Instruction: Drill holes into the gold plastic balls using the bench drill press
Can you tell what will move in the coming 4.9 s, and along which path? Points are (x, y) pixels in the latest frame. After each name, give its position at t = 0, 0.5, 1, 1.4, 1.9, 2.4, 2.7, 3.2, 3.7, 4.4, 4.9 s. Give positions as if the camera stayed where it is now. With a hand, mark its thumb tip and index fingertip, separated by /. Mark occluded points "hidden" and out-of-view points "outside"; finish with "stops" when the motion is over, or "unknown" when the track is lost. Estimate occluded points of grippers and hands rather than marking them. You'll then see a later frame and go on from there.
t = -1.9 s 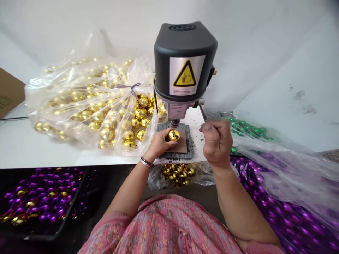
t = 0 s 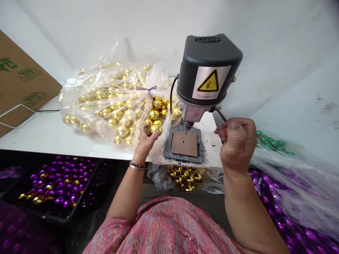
gold plastic ball: (155, 129) (171, 140) (183, 138) (189, 138) (188, 137) (186, 138) (186, 139) (198, 171) hidden hidden hidden
gold plastic ball: hidden hidden hidden hidden hidden hidden hidden hidden (142, 142) (165, 142) (179, 138)
drill press lever with red knob: (224, 119) (224, 120) (225, 118) (225, 118) (225, 120) (217, 123) (225, 114) (224, 116) (224, 117) (224, 119) (231, 111)
left hand: (158, 131)/(151, 125) (176, 143)/(166, 132) (182, 141)/(179, 134) (185, 144)/(184, 132) (187, 145)/(185, 132) (187, 145)/(187, 136) (187, 146)/(186, 133) (173, 143)/(174, 136) (144, 146)/(139, 138) (159, 139)/(163, 135) (182, 141)/(178, 133)
right hand: (232, 123)/(223, 126) (232, 124)/(222, 127) (230, 124)/(220, 126) (229, 126)/(220, 127) (221, 125)/(221, 132) (214, 135)/(213, 134) (234, 115)/(226, 124) (236, 113)/(229, 122) (233, 118)/(226, 123) (232, 122)/(223, 125) (244, 104)/(227, 116)

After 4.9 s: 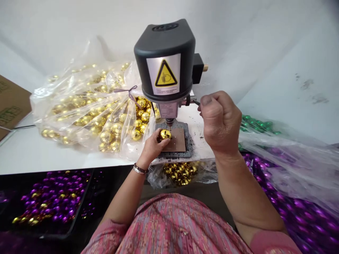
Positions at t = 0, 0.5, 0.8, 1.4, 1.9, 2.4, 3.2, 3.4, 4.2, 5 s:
gold plastic ball: (165, 135) (169, 134) (167, 134) (169, 134) (172, 135) (173, 135) (175, 147) (180, 160) hidden hidden
gold plastic ball: hidden hidden hidden hidden hidden hidden hidden hidden (135, 135) (166, 135)
drill press lever with red knob: (199, 104) (199, 103) (199, 104) (199, 105) (198, 110) (196, 116) (196, 104) (197, 106) hidden (198, 100)
left hand: (168, 139)/(165, 130) (171, 140)/(169, 129) (169, 139)/(167, 127) (172, 140)/(170, 129) (173, 141)/(173, 129) (174, 142)/(172, 130) (175, 156)/(174, 139) (167, 148)/(166, 137) (129, 137)/(136, 131) (170, 139)/(166, 129)
right hand: (207, 96)/(198, 109) (206, 97)/(198, 110) (206, 99)/(199, 112) (205, 102)/(199, 114) (199, 117)/(197, 125) (198, 126)/(195, 127) (208, 90)/(204, 107) (207, 96)/(203, 109) unknown

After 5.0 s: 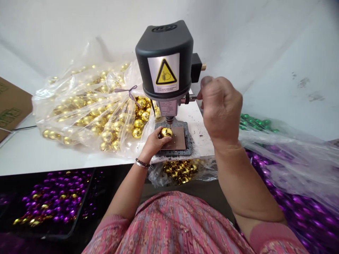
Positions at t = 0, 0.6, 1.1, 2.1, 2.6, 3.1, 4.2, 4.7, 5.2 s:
gold plastic ball: (166, 133) (172, 133) (172, 133) (172, 144) hidden hidden hidden hidden hidden
gold plastic ball: (137, 133) (137, 133) (137, 133) (137, 133) (135, 134) hidden (167, 134) (171, 134) (171, 134)
drill press lever with red knob: (197, 97) (196, 103) (195, 112) (195, 103) (196, 106) (196, 107) (198, 99) (196, 105) (194, 112)
left hand: (170, 137)/(166, 128) (174, 140)/(172, 127) (175, 140)/(173, 128) (174, 153)/(173, 137) (137, 133)/(136, 127) unknown
right hand: (205, 73)/(203, 101) (200, 99)/(201, 114) (198, 120)/(194, 124) (206, 93)/(202, 108) (204, 102)/(200, 109) (204, 105)/(198, 112) (208, 77)/(201, 101) (199, 106)/(199, 117) (196, 123)/(194, 125)

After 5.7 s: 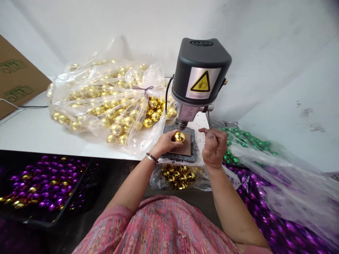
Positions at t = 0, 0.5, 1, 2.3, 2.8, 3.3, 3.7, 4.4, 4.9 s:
gold plastic ball: (180, 138) (177, 150) hidden hidden hidden hidden hidden hidden hidden
gold plastic ball: hidden hidden (148, 122) (173, 136) (178, 137) (179, 138) (180, 137) (177, 141) hidden
drill press lever with red knob: (209, 123) (218, 109) (216, 112) (219, 113) (219, 113) (215, 119) (211, 120) (216, 111) (215, 114)
left hand: (182, 144)/(182, 135) (180, 159)/(180, 143) (149, 123)/(149, 117) (177, 143)/(173, 132) (179, 144)/(179, 131) (180, 144)/(181, 133) (181, 145)/(182, 135) (178, 149)/(180, 134) (170, 150)/(172, 139)
right hand: (208, 134)/(206, 133) (235, 96)/(228, 115) (229, 107)/(219, 117) (230, 111)/(218, 119) (231, 112)/(217, 119) (214, 123)/(214, 132) (211, 131)/(208, 131) (231, 104)/(221, 117) (227, 111)/(219, 119)

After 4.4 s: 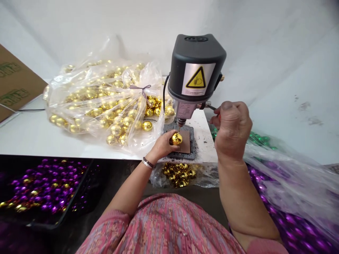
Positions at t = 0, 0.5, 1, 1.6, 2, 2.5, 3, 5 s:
gold plastic ball: (147, 126) (147, 126) (149, 125) (172, 135) (178, 136) (178, 136) (178, 136) hidden
drill press lever with red knob: (213, 108) (213, 110) (212, 111) (212, 112) (213, 111) (210, 116) (207, 119) (211, 114)
left hand: (177, 147)/(179, 132) (169, 148)/(171, 137) (150, 130)/(149, 123) (176, 137)/(172, 132) (180, 141)/(177, 131) (180, 142)/(179, 131) (181, 142)/(179, 132) (97, 127)/(98, 128)
right hand: (227, 100)/(218, 114) (223, 107)/(216, 116) unknown

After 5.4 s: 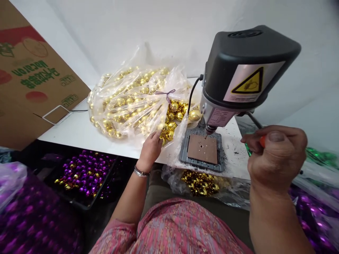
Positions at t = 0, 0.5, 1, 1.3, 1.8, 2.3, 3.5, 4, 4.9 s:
gold plastic ball: hidden (162, 138) (163, 138) (183, 148) (192, 142) (199, 140) (203, 143) stops
drill press lever with red knob: (257, 124) (256, 125) (259, 121) (270, 101) (268, 86) (268, 86) (269, 88) (255, 125) (247, 128)
left hand: (160, 140)/(163, 133) (163, 144)/(162, 133) (166, 142)/(161, 131) (183, 148)/(181, 138) (198, 142)/(190, 138) (203, 144)/(197, 134) (205, 149)/(203, 137) (206, 149)/(204, 138) (206, 150)/(202, 135)
right hand: (268, 132)/(260, 134) (264, 134)/(255, 135) (274, 125)/(257, 130) (311, 56)/(276, 89) outside/(312, 73) unknown

